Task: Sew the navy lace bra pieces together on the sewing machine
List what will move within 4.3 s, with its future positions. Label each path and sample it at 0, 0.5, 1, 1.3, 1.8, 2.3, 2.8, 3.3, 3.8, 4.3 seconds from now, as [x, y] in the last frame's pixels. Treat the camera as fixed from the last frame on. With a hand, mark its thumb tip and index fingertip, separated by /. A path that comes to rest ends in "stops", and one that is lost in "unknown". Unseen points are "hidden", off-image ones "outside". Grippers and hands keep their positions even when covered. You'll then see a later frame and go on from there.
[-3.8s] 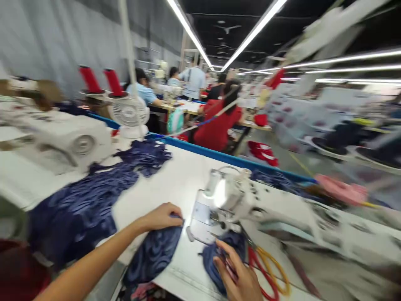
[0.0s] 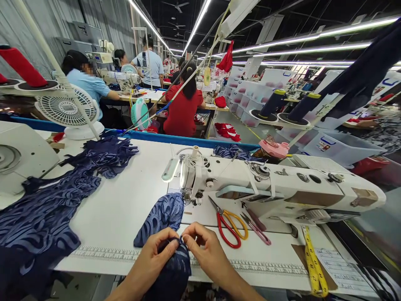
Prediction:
navy lace bra cup: [174, 269] [175, 274] [172, 275] [172, 273] [154, 235] [159, 237] [157, 236] [159, 230] [159, 235] [155, 233]
left hand: [179, 239]/[180, 246] [181, 241]/[180, 252] [179, 242]/[181, 247] [182, 239]/[180, 245] [175, 202]/[175, 206] [174, 207]/[175, 211] [175, 204]/[178, 206] [179, 203]/[180, 207] [176, 206]/[175, 211] [172, 204]/[173, 209]
right hand: [185, 233]/[186, 239] [182, 242]/[180, 241] [183, 241]/[186, 246] [183, 240]/[186, 245] [186, 213]/[182, 206] [181, 221]/[179, 210] [181, 220]/[179, 210] [189, 211]/[184, 205] [184, 212]/[181, 212] [176, 224]/[176, 211]

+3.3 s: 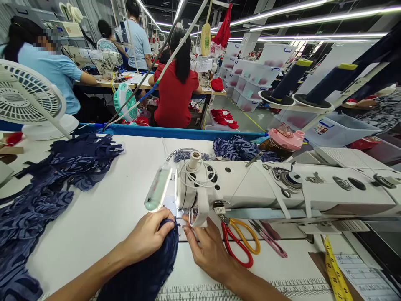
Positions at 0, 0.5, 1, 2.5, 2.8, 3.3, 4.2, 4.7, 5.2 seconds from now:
navy lace bra cup: [148, 266] [149, 272] [145, 266] [148, 267] [146, 271] [147, 269] [154, 257] [156, 255] [157, 253]
left hand: [174, 221]/[176, 225] [170, 226]/[170, 231] [165, 223]/[167, 228] [164, 218]/[165, 220] [164, 218]/[163, 219] [168, 216]/[168, 219] [169, 213]/[169, 219] [172, 207]/[173, 210] [173, 206]/[174, 209]
right hand: [187, 231]/[181, 221] [181, 232]/[177, 231] [172, 246]/[171, 228] [174, 243]/[173, 226] [174, 243]/[173, 224] [181, 235]/[178, 220] [182, 231]/[180, 218] [184, 227]/[181, 215] [182, 231]/[182, 218]

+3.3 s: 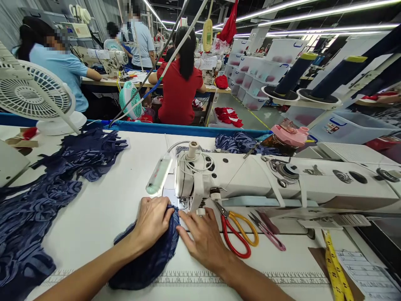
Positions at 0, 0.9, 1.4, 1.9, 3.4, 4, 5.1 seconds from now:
navy lace bra cup: [149, 253] [155, 243] [157, 242] [158, 239] [158, 242] [157, 242] [147, 246]
left hand: [169, 207]/[169, 210] [170, 204]/[171, 210] [174, 199]/[175, 202] [174, 197]/[176, 201] [174, 199]/[171, 209] [175, 199]/[171, 210] [166, 199]/[165, 205]
right hand: [181, 224]/[179, 210] [182, 221]/[181, 209] [185, 217]/[181, 206] [183, 221]/[183, 209] [206, 204]/[197, 202] [205, 206]/[195, 205] [189, 213]/[184, 207]

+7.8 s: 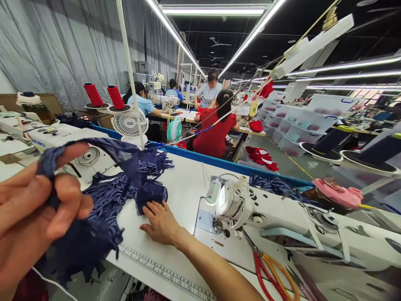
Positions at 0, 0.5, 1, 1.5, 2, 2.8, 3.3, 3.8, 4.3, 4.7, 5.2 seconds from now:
navy lace bra band with straps: hidden [198, 261] [231, 279] [233, 280] [227, 268] [221, 263] [223, 261] [220, 259] [219, 257] stops

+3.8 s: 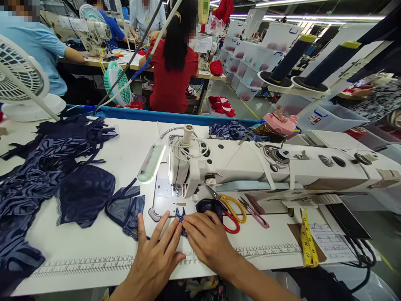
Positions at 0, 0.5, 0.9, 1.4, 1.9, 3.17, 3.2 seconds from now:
navy lace bra band with straps: [181, 222] [181, 219] [180, 217] [177, 223] [185, 240] [162, 216] [160, 216]
left hand: [188, 248]/[185, 226] [188, 250]/[185, 226] [186, 245]/[185, 223] [138, 226]/[145, 212] [175, 214]/[177, 200] [107, 224]/[101, 231] [100, 221]/[97, 231]
right hand: [189, 230]/[181, 224] [191, 229]/[183, 223] [191, 230]/[182, 224] [188, 229]/[176, 220] [185, 210]/[178, 208] [172, 216]/[165, 216] [169, 217]/[163, 218]

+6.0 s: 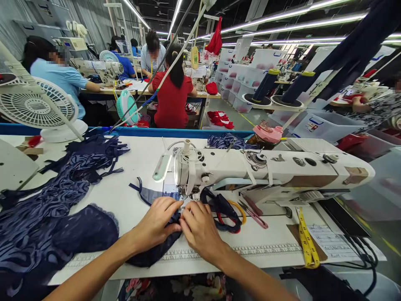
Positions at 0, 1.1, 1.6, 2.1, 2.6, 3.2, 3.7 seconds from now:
navy lace bra cup: [157, 242] [154, 240] [154, 233] [154, 233] [159, 216] [160, 214] [160, 213]
navy lace bra band with straps: [197, 222] [189, 239] [190, 239] [191, 236] [192, 231] [193, 228] [195, 226]
left hand: [176, 220]/[183, 210] [171, 209]/[171, 213] [171, 202]/[169, 204] [171, 203]/[170, 202] [177, 210]/[180, 202] stops
right hand: [185, 218]/[185, 221] [190, 217]/[175, 211] [191, 214]/[177, 209] [194, 213]/[177, 201] [196, 208]/[184, 203] [195, 204]/[191, 205] [200, 196]/[192, 195]

